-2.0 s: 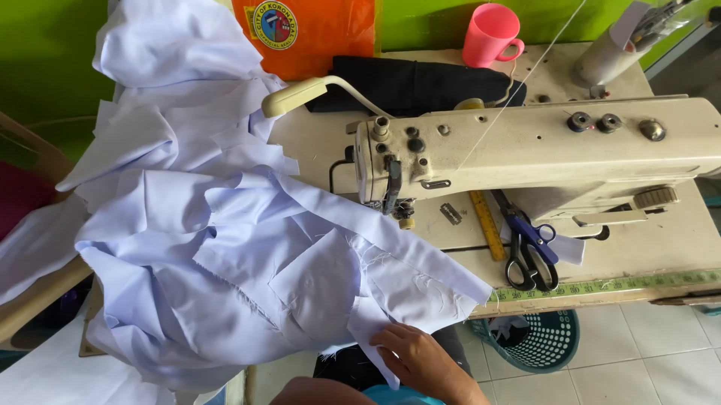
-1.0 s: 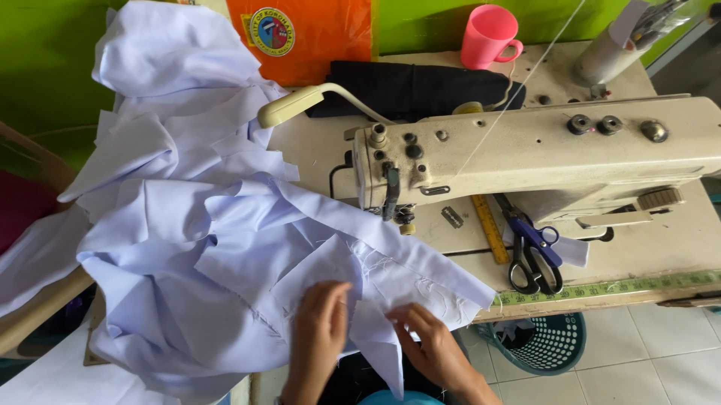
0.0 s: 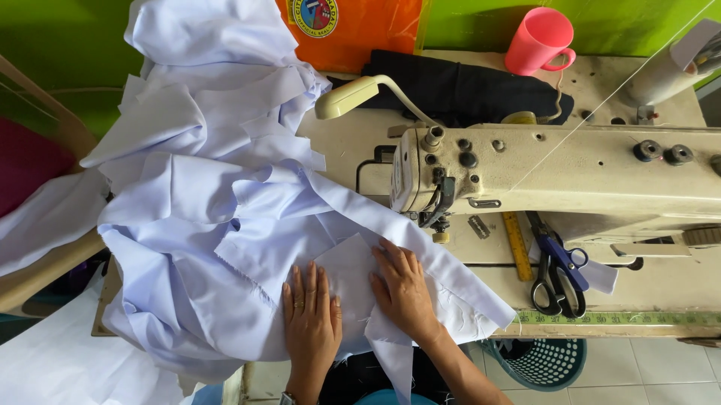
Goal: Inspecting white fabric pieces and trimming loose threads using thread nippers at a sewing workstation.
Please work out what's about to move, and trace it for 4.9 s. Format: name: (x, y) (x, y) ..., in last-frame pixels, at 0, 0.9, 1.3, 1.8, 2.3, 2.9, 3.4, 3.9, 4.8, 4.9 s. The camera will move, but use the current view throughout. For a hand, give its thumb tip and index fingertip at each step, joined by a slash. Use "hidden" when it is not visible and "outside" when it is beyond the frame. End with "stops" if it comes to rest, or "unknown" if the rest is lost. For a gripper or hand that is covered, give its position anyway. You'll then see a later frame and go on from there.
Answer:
small metal razor blade: (479, 226) (479, 226) (479, 226) (470, 233) (391, 256) (378, 262) stops
left hand: (336, 297)/(323, 270) (329, 292)/(336, 276) (391, 269)/(388, 269) (405, 265)/(383, 259) (367, 270)/(365, 266) (365, 267)/(364, 272) stops
right hand: (373, 274)/(374, 249) (405, 266)/(401, 244) (485, 235)/(487, 220) (476, 241)/(483, 228) (393, 264)/(394, 272) (378, 269)/(381, 270) (379, 266)/(382, 270) (385, 263)/(384, 263) (378, 268)/(377, 269) (378, 268)/(377, 269)

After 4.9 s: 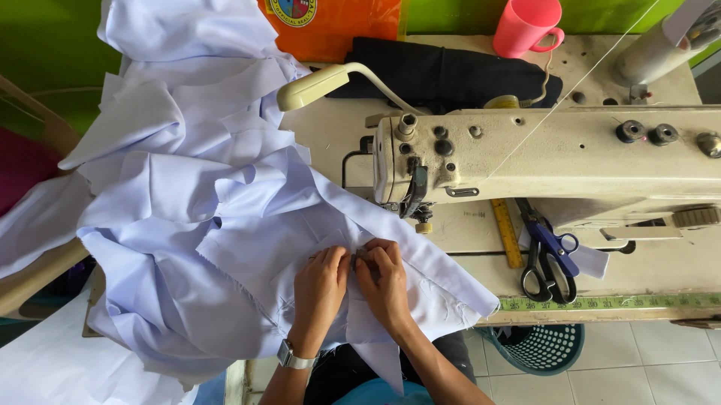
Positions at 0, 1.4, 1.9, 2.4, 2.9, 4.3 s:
white garment with frayed edges: (270, 268) (280, 265) (288, 269) (273, 268) (301, 276) (315, 271)
small metal razor blade: (359, 256) hidden hidden hidden (466, 293) (448, 258)
blue thread nippers: (550, 242) (550, 242) (550, 242) (550, 242) (550, 242) (389, 351)
left hand: (346, 258)/(344, 263) (274, 291)/(264, 278) (228, 302)/(215, 297) (264, 171)/(262, 155) (319, 281)/(321, 267) (347, 283)/(348, 256)
right hand: (361, 262)/(361, 262) (394, 262)/(392, 259) (388, 238)/(394, 241) (415, 362)/(423, 365) (464, 297)/(467, 298) (398, 317)/(356, 322)

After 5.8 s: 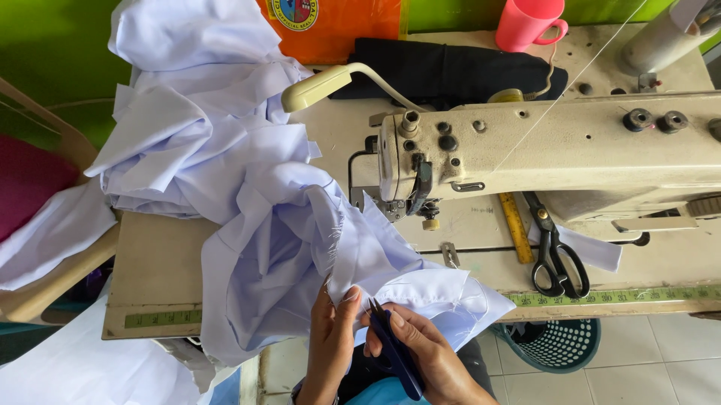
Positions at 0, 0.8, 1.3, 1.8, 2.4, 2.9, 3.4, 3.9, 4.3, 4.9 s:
right hand: (392, 314)/(361, 323) (392, 312)/(365, 322) (393, 316)/(374, 326) (397, 321)/(374, 331) (398, 321)/(371, 327) (397, 319)/(373, 328) (399, 314)/(371, 325) (402, 312)/(371, 324) (404, 316)/(374, 323) (399, 314)/(368, 323)

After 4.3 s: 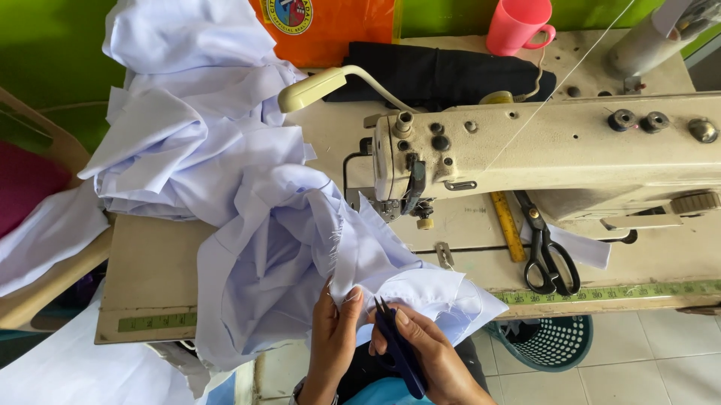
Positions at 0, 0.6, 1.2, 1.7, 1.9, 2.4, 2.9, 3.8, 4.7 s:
white garment with frayed edges: (317, 270) (316, 270) (315, 270) (317, 269) (312, 268) (289, 275) (332, 273) (336, 258) (324, 262)
blue thread nippers: (399, 347) (395, 347) (394, 347) (395, 345) (394, 344) (402, 347) (458, 279) (420, 309) (493, 224)
left hand: (355, 290)/(363, 271) (354, 290)/(363, 280) (353, 290)/(363, 282) (359, 289)/(367, 274) (361, 292)/(368, 277) (340, 292)/(346, 271) (374, 248)/(355, 261) (368, 262)/(370, 254) (396, 259)/(392, 256)
right hand: (398, 313)/(369, 321) (394, 312)/(363, 322) (393, 311)/(362, 321) (392, 316)/(370, 323) (390, 322)/(370, 323) (397, 321)/(383, 340) (429, 287)/(431, 271) (410, 300)/(416, 298) (439, 257)/(447, 258)

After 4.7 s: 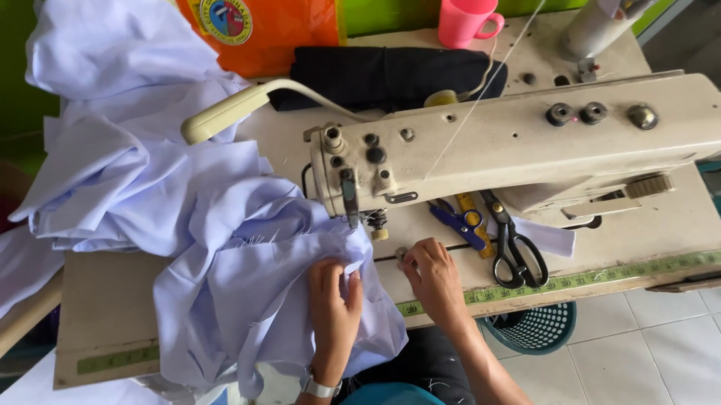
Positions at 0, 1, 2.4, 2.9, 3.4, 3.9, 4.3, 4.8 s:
white garment with frayed edges: (276, 287) (258, 288) stops
small metal razor blade: (402, 258) (345, 268) (350, 280) (352, 281) stops
left hand: (352, 275)/(348, 273) (331, 281)/(332, 282) (330, 290)/(331, 292) (330, 292)/(331, 293) (330, 293)/(332, 295) stops
right hand: (402, 265)/(410, 265) (340, 275)/(336, 272) (338, 283)/(337, 284) (340, 286)/(339, 284) (342, 286)/(339, 284) (341, 289)/(338, 285) (343, 290)/(341, 289) (342, 292)/(342, 290)

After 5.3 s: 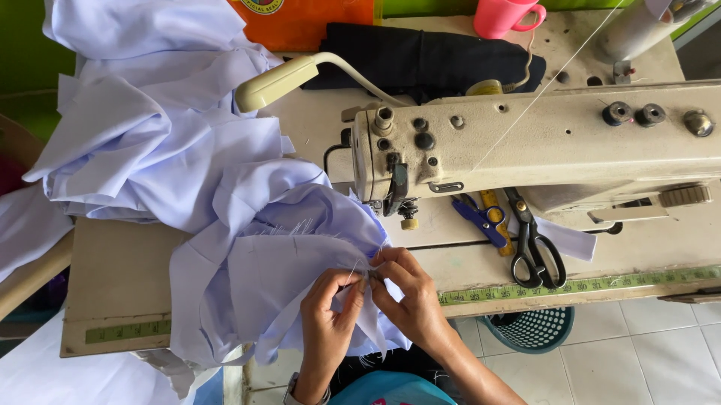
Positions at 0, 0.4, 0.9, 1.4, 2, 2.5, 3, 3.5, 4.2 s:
white garment with frayed edges: (286, 266) (285, 266) (286, 267) (285, 268) (286, 267) (287, 267) (284, 268) (277, 271) (260, 280)
small metal razor blade: (374, 275) (377, 275) (381, 279) (377, 278) (389, 270) (379, 281) (377, 280) (374, 283) (367, 289)
left hand: (362, 283)/(364, 283) (364, 285)/(365, 285) (361, 286)/(363, 286) (364, 287)/(364, 288) (367, 286)/(366, 283) (364, 288)/(364, 292) (363, 288)/(363, 292) (360, 290)/(360, 291) (349, 297)/(351, 297)
right hand: (375, 280)/(376, 281) (376, 280)/(376, 279) (378, 283)/(380, 286) (374, 284)/(376, 281) (386, 278)/(386, 282) (381, 288)/(377, 287) (378, 287)/(376, 286) (374, 287)/(374, 288) (367, 295)/(368, 300)

